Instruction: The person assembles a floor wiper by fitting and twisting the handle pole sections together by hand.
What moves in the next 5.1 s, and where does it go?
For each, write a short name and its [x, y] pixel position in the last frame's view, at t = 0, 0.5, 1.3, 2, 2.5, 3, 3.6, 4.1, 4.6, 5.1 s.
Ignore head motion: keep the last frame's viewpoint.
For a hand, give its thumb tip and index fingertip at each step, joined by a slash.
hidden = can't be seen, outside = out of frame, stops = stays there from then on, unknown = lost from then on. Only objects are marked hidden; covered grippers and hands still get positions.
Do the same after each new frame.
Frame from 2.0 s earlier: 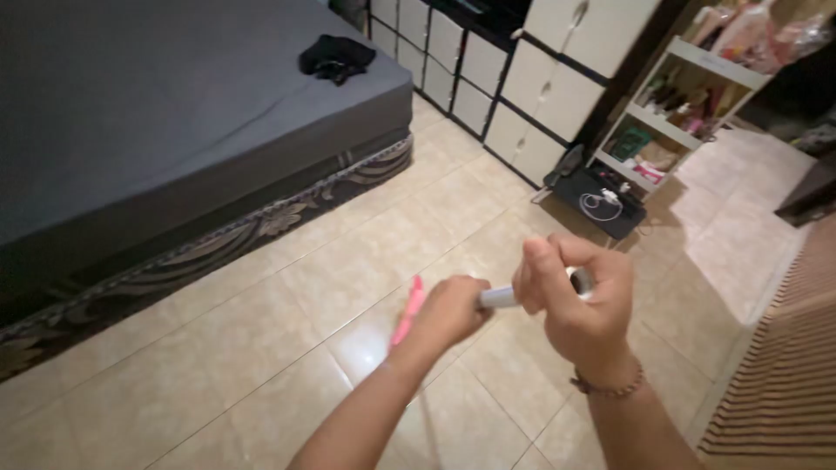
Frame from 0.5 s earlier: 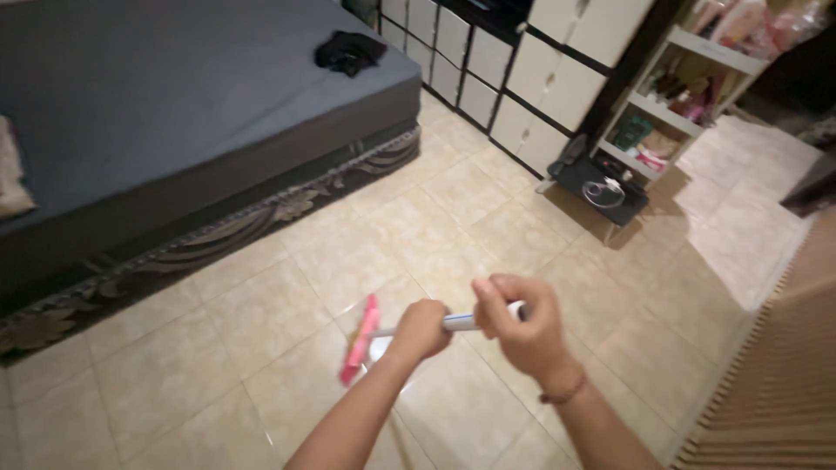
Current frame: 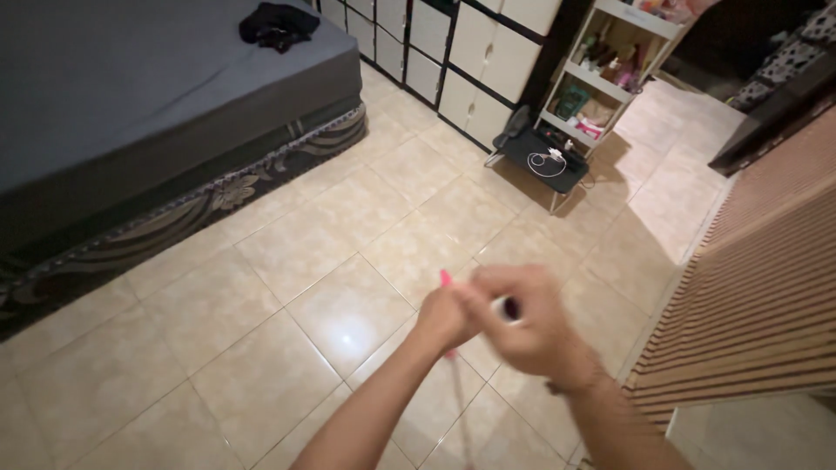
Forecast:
pink-headed broom with pale blue handle: [460, 313] [438, 344] [245, 418] outside outside outside outside outside outside outside
left hand: [482, 309]/[477, 306] [434, 346]/[431, 346] [274, 396]/[272, 393] [278, 461]/[276, 452] outside outside outside [289, 452]/[275, 418] outside [159, 455]/[168, 415]
right hand: [466, 291]/[478, 312] [468, 306]/[488, 353] [212, 401]/[233, 446] outside outside outside outside outside outside outside

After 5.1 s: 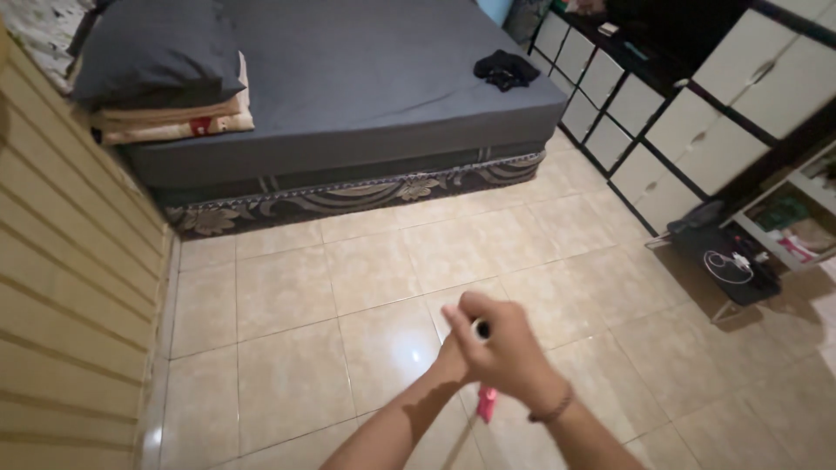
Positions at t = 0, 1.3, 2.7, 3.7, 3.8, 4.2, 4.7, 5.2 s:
pink-headed broom with pale blue handle: [481, 334] [635, 268] [674, 160] [608, 106] [608, 90] [558, 114] [617, 99] [623, 92]
left hand: [514, 340]/[506, 318] [624, 285]/[619, 276] [652, 198]/[646, 194] [610, 141]/[612, 134] [602, 131]/[604, 127] [548, 148]/[547, 145] [629, 125]/[630, 120] [606, 126]/[606, 124]
right hand: [446, 310]/[464, 327] [680, 200]/[682, 229] [767, 91]/[758, 116] [625, 40]/[628, 57] [635, 24]/[634, 43] [594, 62]/[592, 79] [616, 52]/[624, 65] [666, 39]/[664, 54]

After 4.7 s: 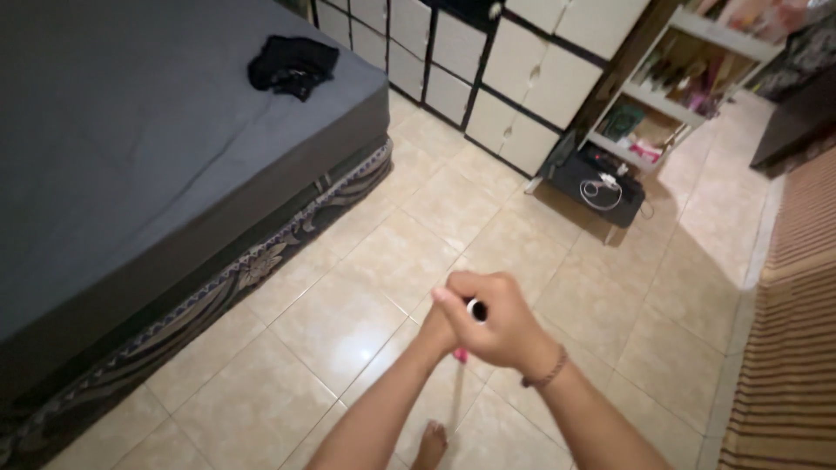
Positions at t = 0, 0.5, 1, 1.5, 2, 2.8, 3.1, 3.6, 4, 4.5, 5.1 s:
pink-headed broom with pale blue handle: [468, 313] [462, 239] [561, 229] [517, 161] [510, 141] [574, 187] [586, 254] outside outside outside outside
left hand: [495, 303]/[491, 288] [454, 255]/[452, 249] [570, 240]/[565, 234] [504, 198]/[505, 192] [505, 177]/[512, 178] [561, 230]/[563, 220] [580, 281]/[579, 277] outside outside outside outside
right hand: [438, 291]/[463, 311] [505, 189]/[512, 219] [560, 181]/[571, 202] [597, 92]/[590, 111] [530, 71]/[535, 98] [637, 110]/[620, 136] [588, 228]/[584, 243] outside outside outside outside

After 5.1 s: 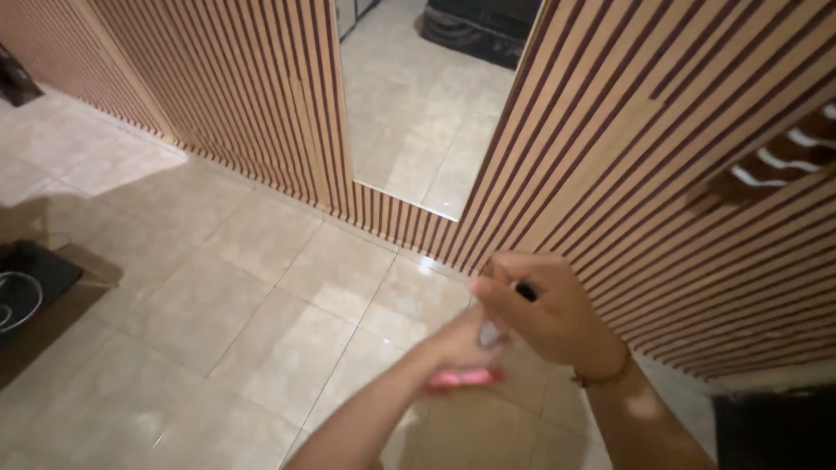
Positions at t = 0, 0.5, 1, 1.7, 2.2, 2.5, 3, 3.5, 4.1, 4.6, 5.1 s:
pink-headed broom with pale blue handle: [490, 334] [463, 290] [624, 270] [612, 219] [524, 204] [419, 210] [418, 156] [353, 182] [347, 157] [327, 191] [250, 295]
left hand: [512, 342]/[516, 322] [461, 296]/[461, 291] [639, 283]/[624, 282] [601, 235]/[591, 236] [523, 225]/[516, 222] [423, 223]/[415, 225] [439, 173]/[432, 176] [362, 200]/[359, 200] [351, 169]/[348, 176] [328, 197]/[318, 200] [257, 301]/[254, 303]
right hand: [484, 289]/[511, 320] [517, 289]/[514, 287] [636, 206]/[657, 230] [683, 136]/[683, 159] [557, 145]/[568, 170] [442, 192]/[454, 204] [405, 64]/[428, 81] [365, 165]/[381, 169] [327, 65]/[355, 84] [326, 162]/[346, 161] [215, 220]/[252, 228]

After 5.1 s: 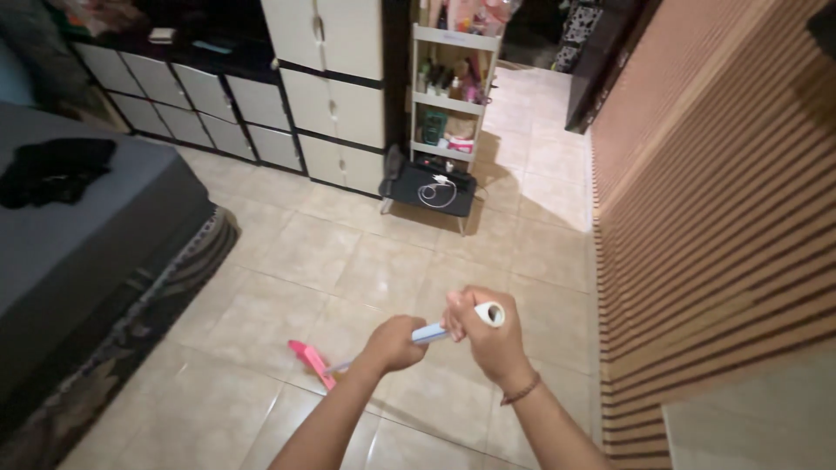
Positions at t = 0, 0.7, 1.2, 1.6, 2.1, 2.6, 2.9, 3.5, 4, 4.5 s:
pink-headed broom with pale blue handle: [419, 336] [353, 288] [355, 254] [415, 222] [462, 195] [480, 167] [432, 163] [456, 112] [424, 132] [495, 123]
left hand: [429, 337]/[428, 335] [373, 306]/[369, 291] [370, 272]/[367, 270] [437, 242]/[434, 238] [461, 226]/[458, 225] [481, 199]/[483, 189] [433, 190]/[426, 187] [468, 143]/[469, 144] [421, 160]/[423, 159] [503, 158]/[503, 158]
right hand: [453, 289]/[460, 321] [317, 260]/[326, 276] [363, 194]/[369, 224] [402, 192]/[412, 208] [491, 126]/[498, 151] [485, 115]/[488, 131] [462, 118]/[462, 128] [453, 60]/[455, 74] [446, 91]/[442, 100] [498, 70]/[497, 78]

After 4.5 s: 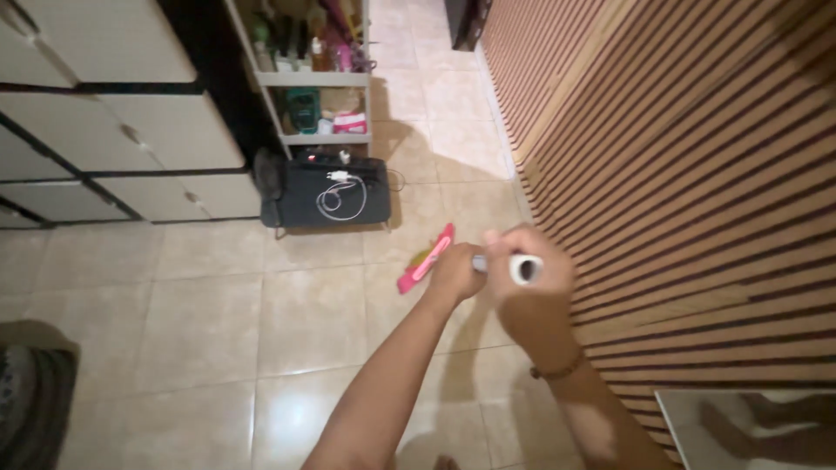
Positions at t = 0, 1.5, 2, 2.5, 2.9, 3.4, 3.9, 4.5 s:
pink-headed broom with pale blue handle: [478, 262] [546, 424] outside outside outside outside outside [816, 465]
left hand: [483, 270]/[481, 267] [516, 398]/[507, 384] [440, 424]/[442, 414] outside outside outside/[416, 457] [517, 448]/[510, 434] [713, 427]/[700, 414]
right hand: [495, 234]/[498, 254] [803, 346]/[781, 414] outside outside outside outside outside outside

